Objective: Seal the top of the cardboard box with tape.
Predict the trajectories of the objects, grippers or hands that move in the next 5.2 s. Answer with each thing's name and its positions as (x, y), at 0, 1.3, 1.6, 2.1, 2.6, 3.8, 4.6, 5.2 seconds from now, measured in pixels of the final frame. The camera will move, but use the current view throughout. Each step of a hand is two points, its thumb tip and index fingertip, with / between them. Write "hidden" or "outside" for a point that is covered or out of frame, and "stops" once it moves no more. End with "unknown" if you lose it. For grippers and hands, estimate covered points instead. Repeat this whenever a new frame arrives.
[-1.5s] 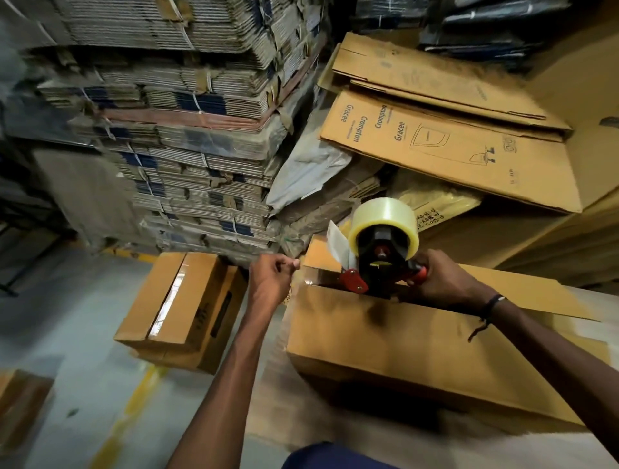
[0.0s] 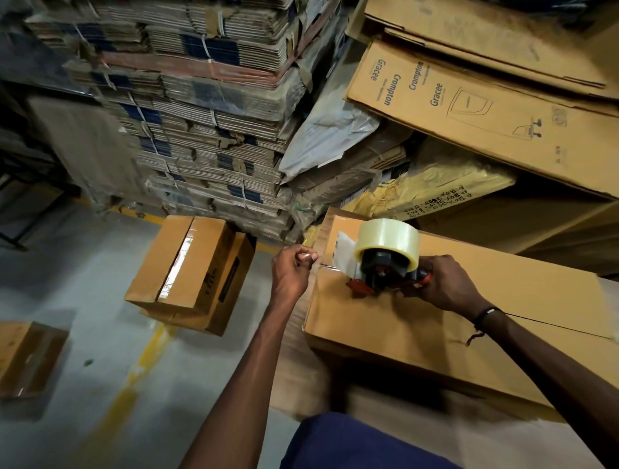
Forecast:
red tape dispenser with clear tape roll: (384, 261) (382, 263) (382, 262) (379, 262) (449, 277) (545, 304) (615, 323) outside
left hand: (314, 254)/(313, 254) (318, 275)/(319, 273) (319, 256)/(323, 253) (327, 268)/(326, 263) (339, 259)/(321, 248) (527, 360)/(502, 317) (556, 360)/(512, 302) (618, 382)/(566, 315)
right hand: (398, 295)/(405, 277) (398, 295)/(404, 273) (400, 295)/(406, 277) (411, 258)/(418, 290) (483, 282)/(486, 303) (602, 302)/(594, 333) outside outside

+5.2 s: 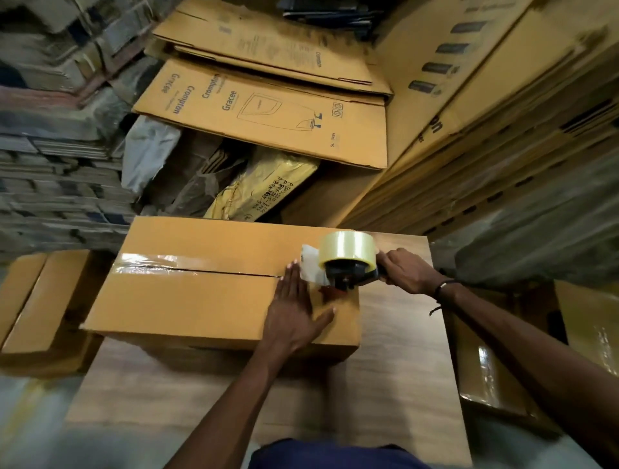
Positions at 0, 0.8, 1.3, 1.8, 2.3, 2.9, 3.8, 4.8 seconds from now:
long brown cardboard box: (227, 285) (241, 287) (248, 286) (242, 280) (235, 275) (235, 275) (240, 270) (234, 275)
red tape dispenser with clear tape roll: (346, 263) (382, 261) (380, 274) (376, 272) (373, 274) (382, 278) (394, 290) (394, 299)
left hand: (334, 308)/(302, 265) (362, 305)/(343, 266) (365, 305)/(350, 264) (362, 305)/(347, 260) (360, 303)/(342, 259) (361, 307)/(351, 261) (361, 305)/(350, 260) (348, 292)/(339, 261)
right hand: (376, 253)/(383, 274) (420, 251)/(429, 281) (421, 254)/(435, 279) (410, 250)/(427, 277) (405, 250)/(419, 276) (411, 260)/(424, 280) (413, 316)/(418, 321) (406, 298)/(414, 286)

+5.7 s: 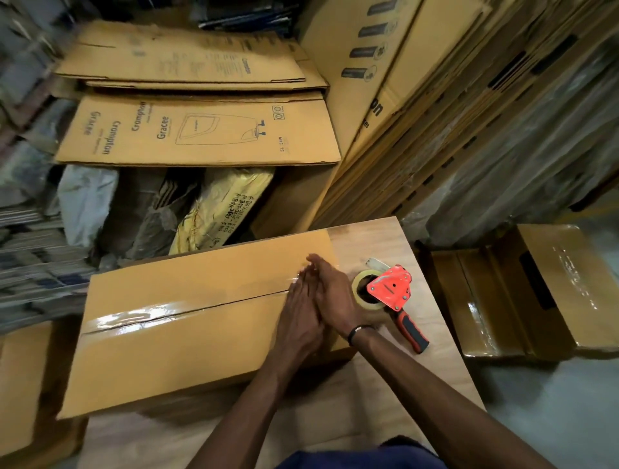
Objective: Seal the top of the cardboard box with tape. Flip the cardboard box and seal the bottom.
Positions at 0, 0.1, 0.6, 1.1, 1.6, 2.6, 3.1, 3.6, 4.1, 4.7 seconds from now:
long brown cardboard box: (208, 314) (212, 317) (219, 318) (227, 315) (218, 321) (227, 332) (259, 305) (257, 297) (261, 297) (263, 292)
left hand: (331, 304)/(314, 267) (311, 307)/(295, 273) (253, 320)/(237, 289) (130, 354)/(115, 320) (211, 377)/(184, 333) (261, 360)/(190, 361) (228, 328)/(208, 308) (235, 324)/(212, 297) (235, 315)/(216, 289) (371, 284)/(372, 279)
right hand: (318, 277)/(314, 255) (316, 289)/(306, 265) (262, 315)/(254, 290) (286, 298)/(278, 282) (264, 310)/(276, 278) (273, 293)/(278, 258) (303, 324)/(320, 286) (297, 321)/(322, 286) (301, 317)/(327, 287) (405, 318)/(416, 311)

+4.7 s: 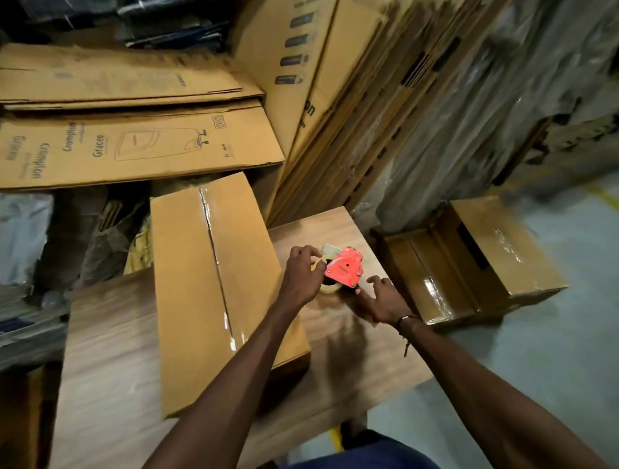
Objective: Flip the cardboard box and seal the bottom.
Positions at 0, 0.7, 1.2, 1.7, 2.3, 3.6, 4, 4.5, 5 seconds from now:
red tape dispenser with clear tape roll: (339, 270) (330, 266) (327, 224) (293, 231) (223, 304) (244, 338) (247, 341) (244, 346) (293, 316)
left hand: (321, 263)/(321, 258) (314, 276)/(317, 273) (304, 258)/(312, 257) (283, 280)/(291, 271) (190, 370)/(201, 350) (151, 409)/(162, 424) (142, 421)/(148, 423) (180, 396)/(164, 403) (187, 389)/(159, 399)
right hand: (358, 291)/(369, 284) (348, 276)/(360, 278) (359, 219)/(362, 248) (327, 219)/(308, 260) (240, 312)/(251, 338) (250, 336)/(284, 372) (250, 336)/(286, 370) (255, 339)/(275, 350) (317, 324)/(319, 325)

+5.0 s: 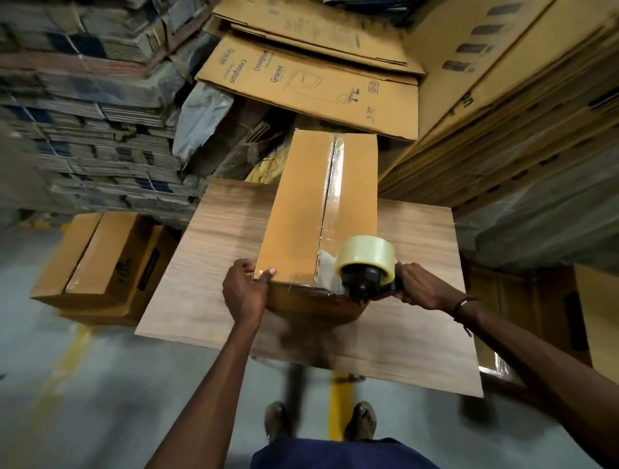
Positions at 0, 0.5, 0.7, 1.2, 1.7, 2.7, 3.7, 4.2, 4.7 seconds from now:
red tape dispenser with clear tape roll: (365, 270) (364, 270) (370, 270) (402, 279) (420, 282) (399, 278) (412, 274) (405, 282) (408, 286)
left hand: (273, 269)/(253, 264) (322, 288)/(305, 257) (326, 279)/(308, 260) (351, 281)/(334, 252) (366, 283)/(363, 273) (373, 268)/(359, 260) (372, 269)/(373, 266) (373, 270)/(372, 265) (367, 272)/(362, 260)
right hand: (390, 278)/(392, 279) (392, 265)/(396, 283) (400, 270)/(407, 288) (431, 277)/(436, 292) (449, 271)/(459, 304) (427, 262)/(442, 295) (427, 298)/(434, 306) (419, 308)/(423, 312) (422, 321)/(426, 320)

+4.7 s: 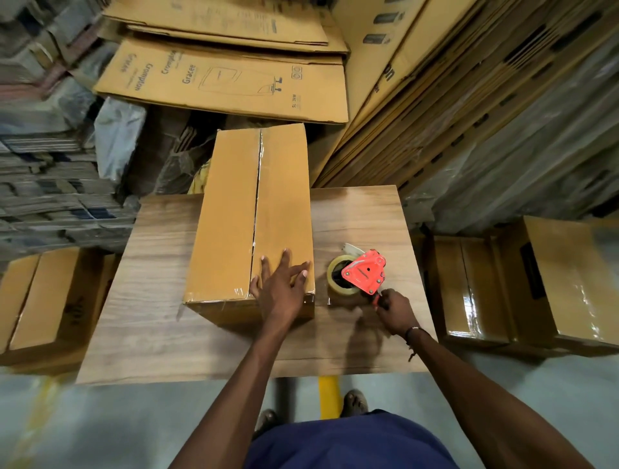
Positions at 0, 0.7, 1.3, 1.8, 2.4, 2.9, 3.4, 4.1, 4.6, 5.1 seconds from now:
long brown cardboard box: (254, 222) (253, 226) (252, 227) (244, 226) (240, 233) (240, 232) (239, 233) (242, 233) (239, 235) (236, 237)
left hand: (304, 272)/(299, 259) (298, 276)/(306, 266) (292, 278)/(302, 267) (268, 290)/(271, 276) (247, 303)/(258, 279) (231, 314)/(254, 281) (229, 306)/(239, 285) (199, 305)/(214, 283) (185, 306)/(209, 285) (169, 314)/(186, 295)
right hand: (377, 306)/(381, 305) (320, 283)/(319, 292) (318, 291)/(317, 299) (279, 274)/(283, 271) (265, 298)/(267, 283) (268, 303)/(269, 286) (267, 307)/(274, 286) (295, 301)/(281, 285) (301, 304)/(283, 290) (308, 306)/(285, 287)

